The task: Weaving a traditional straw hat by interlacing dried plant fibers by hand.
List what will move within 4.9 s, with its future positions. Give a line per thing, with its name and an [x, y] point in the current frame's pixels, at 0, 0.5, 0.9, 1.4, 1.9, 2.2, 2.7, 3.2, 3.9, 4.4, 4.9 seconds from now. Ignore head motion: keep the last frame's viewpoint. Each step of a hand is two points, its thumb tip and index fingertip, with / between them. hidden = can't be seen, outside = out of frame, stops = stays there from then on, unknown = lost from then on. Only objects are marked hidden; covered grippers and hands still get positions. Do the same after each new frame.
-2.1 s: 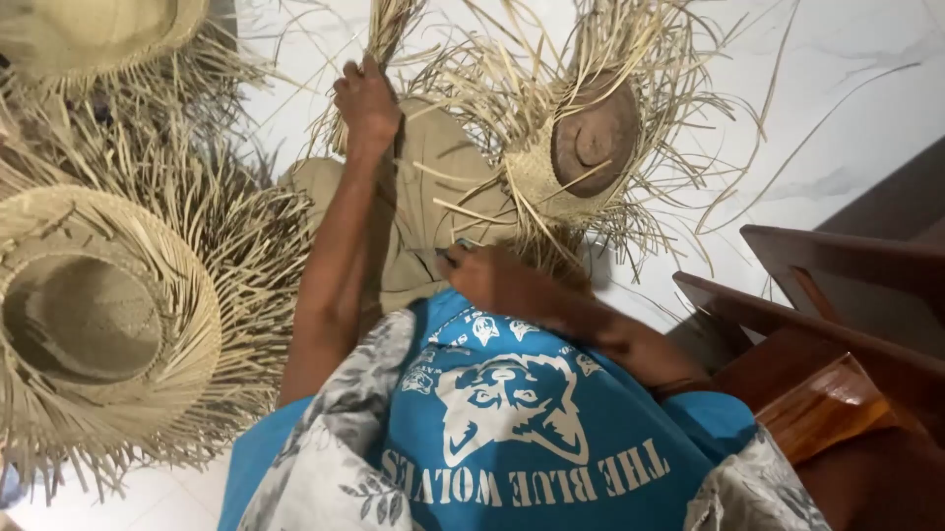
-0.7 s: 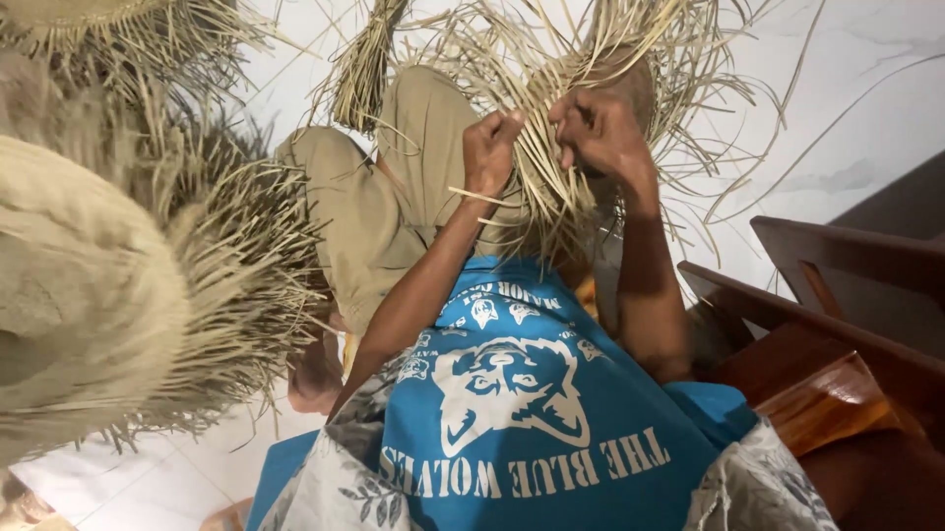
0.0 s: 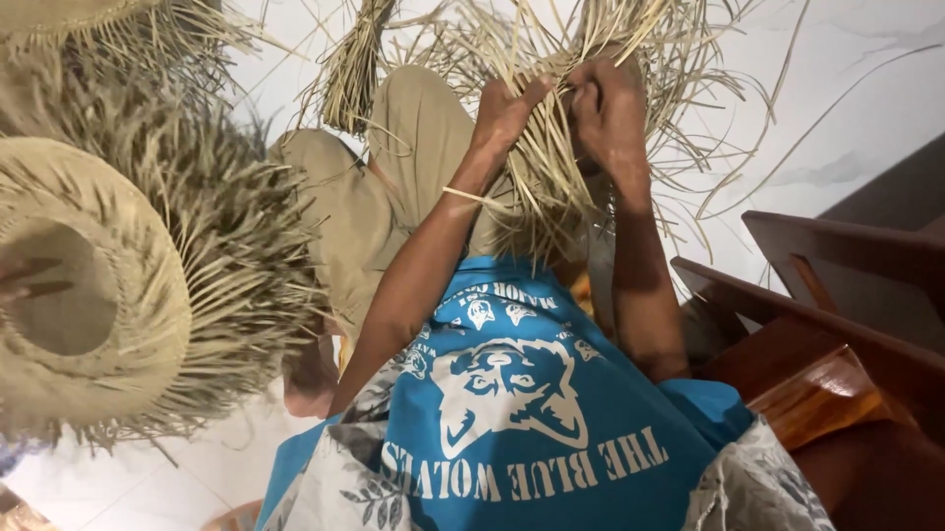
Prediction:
partly woven straw hat on wooden mold: [576, 115] [577, 116] [577, 110] [575, 107] [573, 106] [574, 107] [565, 108] [557, 108] [534, 127] stops
tied bundle of straw fibers: [356, 65] [356, 65] [356, 65] [356, 65] [356, 65] [356, 65] [365, 52] [366, 42] [382, 44] [394, 41] [408, 57]
left hand: [549, 82]/[521, 109] [553, 87]/[518, 116] [533, 76]/[502, 105] [425, 168]/[407, 168] [442, 129]/[448, 115] [366, 104]/[388, 123] [348, 120]/[341, 88] [347, 82]/[348, 68] [375, 40]/[361, 12] [397, 40]/[383, 9] [394, 44]/[386, 17]
right hand: [589, 86]/[573, 82] [593, 39]/[598, 13] [516, 121]/[532, 123] [528, 131]/[541, 138] [532, 119]/[544, 133] [533, 123]/[544, 135] [526, 133]/[537, 145] [526, 139]/[539, 147] [483, 110]/[470, 102] [446, 70]/[436, 45] [484, 65]/[472, 62]

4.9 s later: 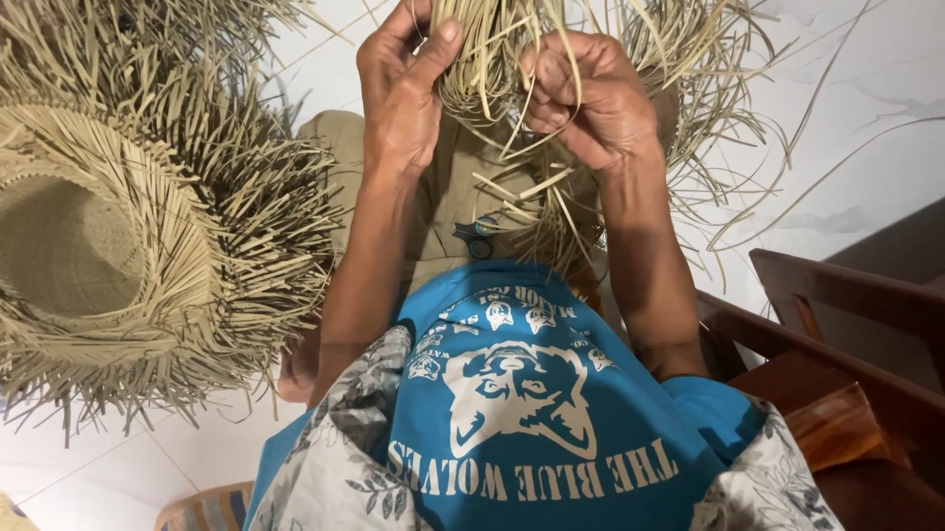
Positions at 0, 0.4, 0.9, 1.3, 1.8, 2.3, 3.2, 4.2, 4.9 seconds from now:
partly woven straw hat on wooden mold: [617, 136] [617, 136] [617, 136] [617, 136] [617, 136] [617, 136] [617, 136] [617, 136] [596, 148]
tied bundle of straw fibers: [484, 52] [481, 53] [492, 38] [505, 37] [515, 34] [458, 30] [482, 24] stops
single straw strand: hidden hidden hidden hidden hidden [436, 149] [634, 92] [595, 102] hidden
left hand: [464, 37]/[461, 10] [458, 34]/[457, 5] [455, 28]/[453, 1] [473, 31]/[472, 10] [479, 34]/[478, 11] outside [612, 105]/[622, 95] [583, 88]/[596, 82] [505, 139]/[493, 125]
right hand: [547, 70]/[535, 66] [558, 60]/[536, 54] [489, 111]/[501, 100] [496, 83]/[520, 87] [508, 76]/[513, 84] [513, 275]/[468, 300] [650, 80]/[665, 85] [609, 104]/[603, 131] [557, 164]/[560, 175]

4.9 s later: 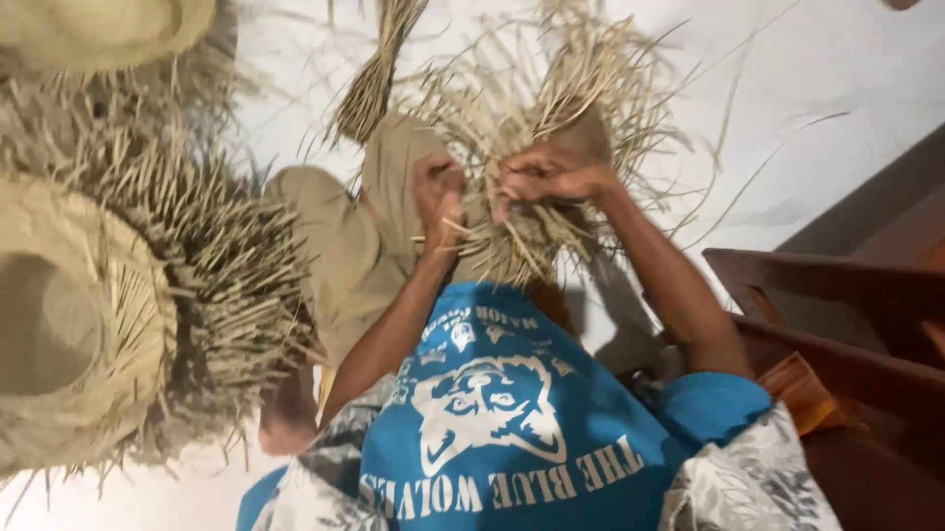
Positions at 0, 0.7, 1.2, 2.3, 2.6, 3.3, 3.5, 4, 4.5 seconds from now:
left hand: [462, 171]/[449, 160] [521, 141]/[495, 160] [520, 138]/[503, 155] [456, 167]/[457, 160] [473, 165]/[472, 171] [484, 163]/[488, 149] [497, 153]/[497, 156] [492, 154]/[492, 147] [483, 154]/[480, 143]
right hand: [509, 188]/[515, 198] [538, 99]/[537, 101] [509, 148]/[507, 145] [513, 133]/[523, 145] [507, 137]/[520, 142] [505, 145]/[514, 145] [504, 141]/[520, 142] [516, 160]/[532, 164] [504, 144]/[504, 152]

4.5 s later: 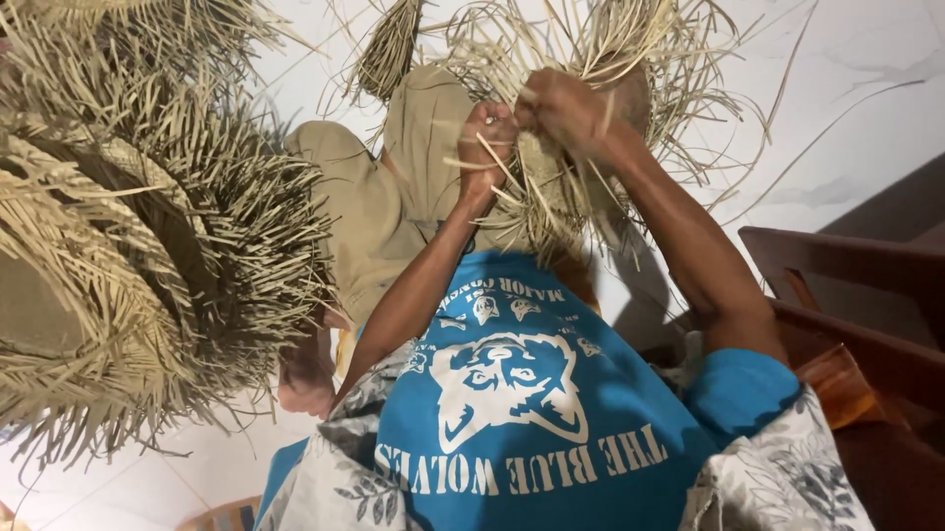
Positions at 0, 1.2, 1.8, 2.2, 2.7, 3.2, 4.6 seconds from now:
left hand: [506, 123]/[504, 110] [516, 125]/[519, 120] [519, 119]/[522, 108] [521, 113]/[524, 116] [527, 118]/[521, 124] [529, 104]/[516, 124] [535, 102]/[510, 126]
right hand: [529, 112]/[529, 121] [539, 115]/[530, 116] [546, 110]/[540, 116] [551, 112]/[537, 101] [528, 95]/[528, 90] [548, 109]/[542, 116] [543, 170]/[519, 149]

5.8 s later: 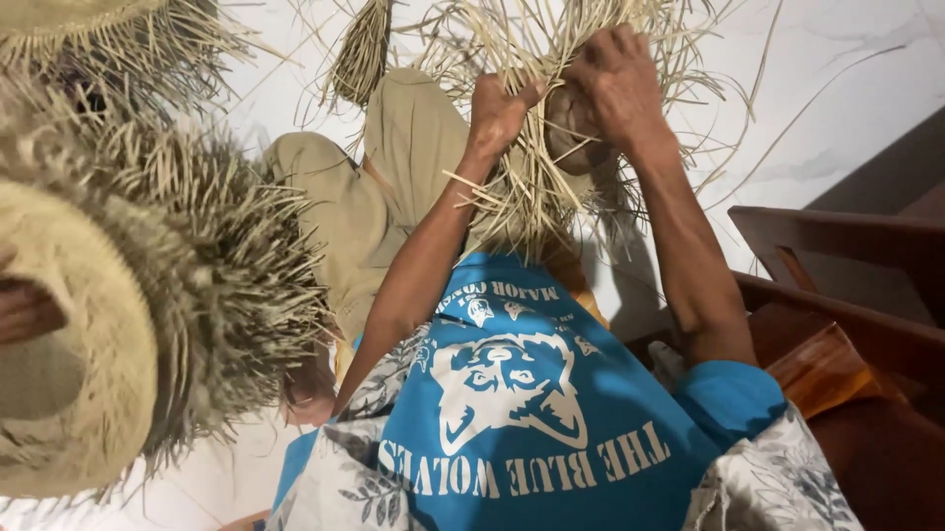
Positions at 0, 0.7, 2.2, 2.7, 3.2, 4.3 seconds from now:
left hand: [543, 88]/[519, 104] [545, 92]/[534, 94] [548, 86]/[530, 102] [524, 103]/[513, 80] [498, 84]/[491, 80] [496, 121]/[506, 110]
right hand: [565, 79]/[571, 72] [567, 83]/[570, 77] [557, 83]/[556, 86] [476, 177]/[466, 179] [461, 207]/[459, 205] [549, 119]/[525, 72]

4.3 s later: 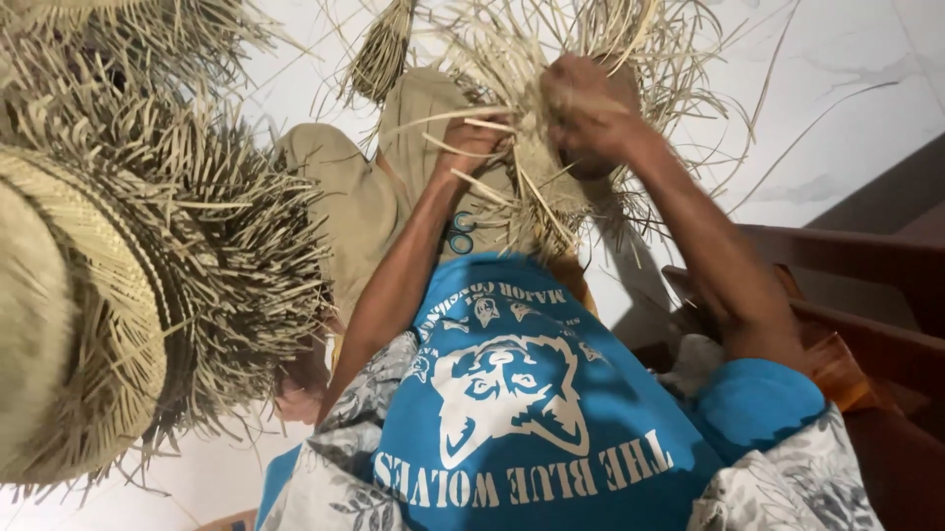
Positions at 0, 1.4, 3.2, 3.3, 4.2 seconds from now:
left hand: [504, 124]/[513, 113] [510, 122]/[515, 121] [514, 107]/[523, 113] [530, 111]/[527, 124] [531, 110]/[533, 112]
right hand: [555, 124]/[534, 76] [523, 109]/[530, 117] [542, 114]/[544, 110] [551, 90]/[553, 106] [537, 105]/[546, 108]

